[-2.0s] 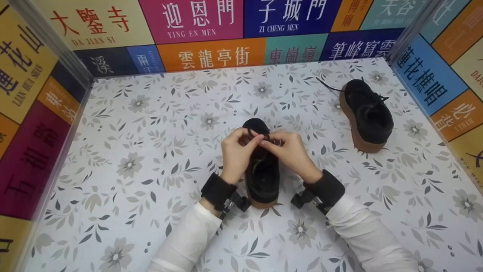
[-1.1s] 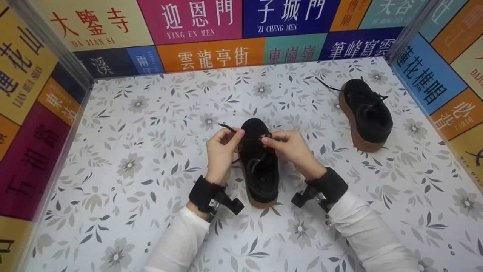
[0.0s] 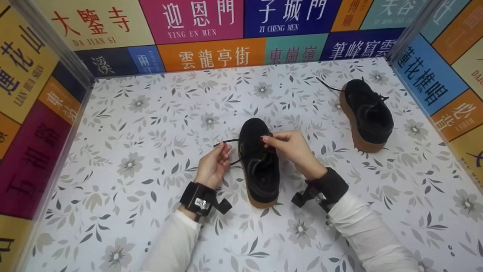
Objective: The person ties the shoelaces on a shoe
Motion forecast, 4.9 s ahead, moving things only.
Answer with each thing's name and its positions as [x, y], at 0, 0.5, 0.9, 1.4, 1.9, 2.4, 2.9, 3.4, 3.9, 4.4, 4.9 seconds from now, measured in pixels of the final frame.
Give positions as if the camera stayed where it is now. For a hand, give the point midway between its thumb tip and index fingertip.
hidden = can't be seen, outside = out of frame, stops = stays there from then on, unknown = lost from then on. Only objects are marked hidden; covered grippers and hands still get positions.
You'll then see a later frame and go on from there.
left hand: [229, 141] [231, 135] [230, 138] [236, 139] [250, 138] [251, 133] [257, 132] [266, 134] [270, 136] stops

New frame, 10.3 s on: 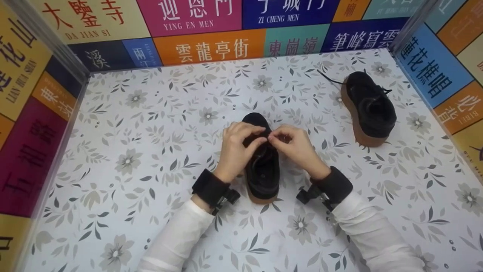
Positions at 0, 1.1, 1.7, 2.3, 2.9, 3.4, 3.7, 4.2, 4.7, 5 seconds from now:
left hand: [270, 131] [261, 133] [252, 131] [246, 135] [244, 137] [244, 138] [248, 141] [248, 159] [252, 157] [253, 157]
right hand: [274, 135] [288, 137] [294, 137] [297, 140] [297, 144] [295, 144] [290, 145] [290, 147] [285, 154] [281, 154]

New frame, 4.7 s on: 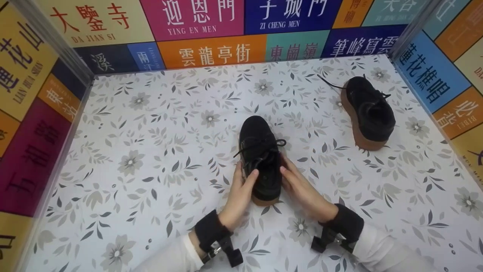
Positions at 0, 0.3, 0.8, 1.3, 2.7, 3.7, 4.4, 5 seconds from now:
black lace-up shoe with brown sole: [260, 159] [260, 159] [255, 156] [233, 140] [155, 127] [159, 129] stops
left hand: [253, 159] [254, 159] [250, 155] [229, 140] [149, 129] [152, 131] [137, 126] [229, 114]
right hand: [285, 156] [282, 157] [273, 154] [251, 140] [172, 150] [173, 152] [222, 140] [365, 80]

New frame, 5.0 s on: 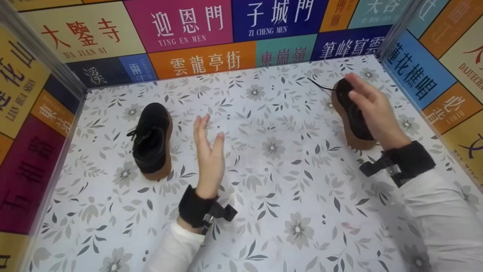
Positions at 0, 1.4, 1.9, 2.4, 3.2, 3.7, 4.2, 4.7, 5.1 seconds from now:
black lace-up shoe with brown sole: [353, 115] [357, 112] hidden hidden [313, 134] [295, 140] [269, 149] [255, 155] [254, 157]
left hand: [219, 121] [312, 138] [307, 137] [306, 137] [310, 131] [291, 137] [265, 146] [250, 153] [249, 154]
right hand: [351, 81] [371, 109] unknown

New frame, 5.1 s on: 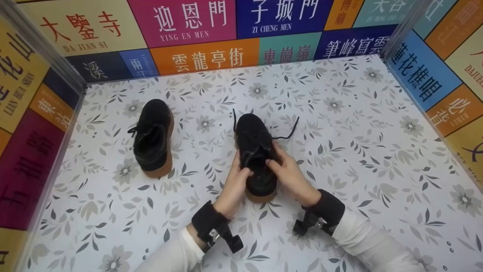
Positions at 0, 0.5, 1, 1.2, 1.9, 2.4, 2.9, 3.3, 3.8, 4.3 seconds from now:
left hand: [251, 153] [251, 154] [250, 150] [253, 142] [257, 127] [255, 113] [264, 105] [270, 101] stops
right hand: [275, 147] [274, 147] [274, 144] [271, 139] [266, 129] [263, 119] [259, 122] [261, 128] [257, 130] [256, 128]

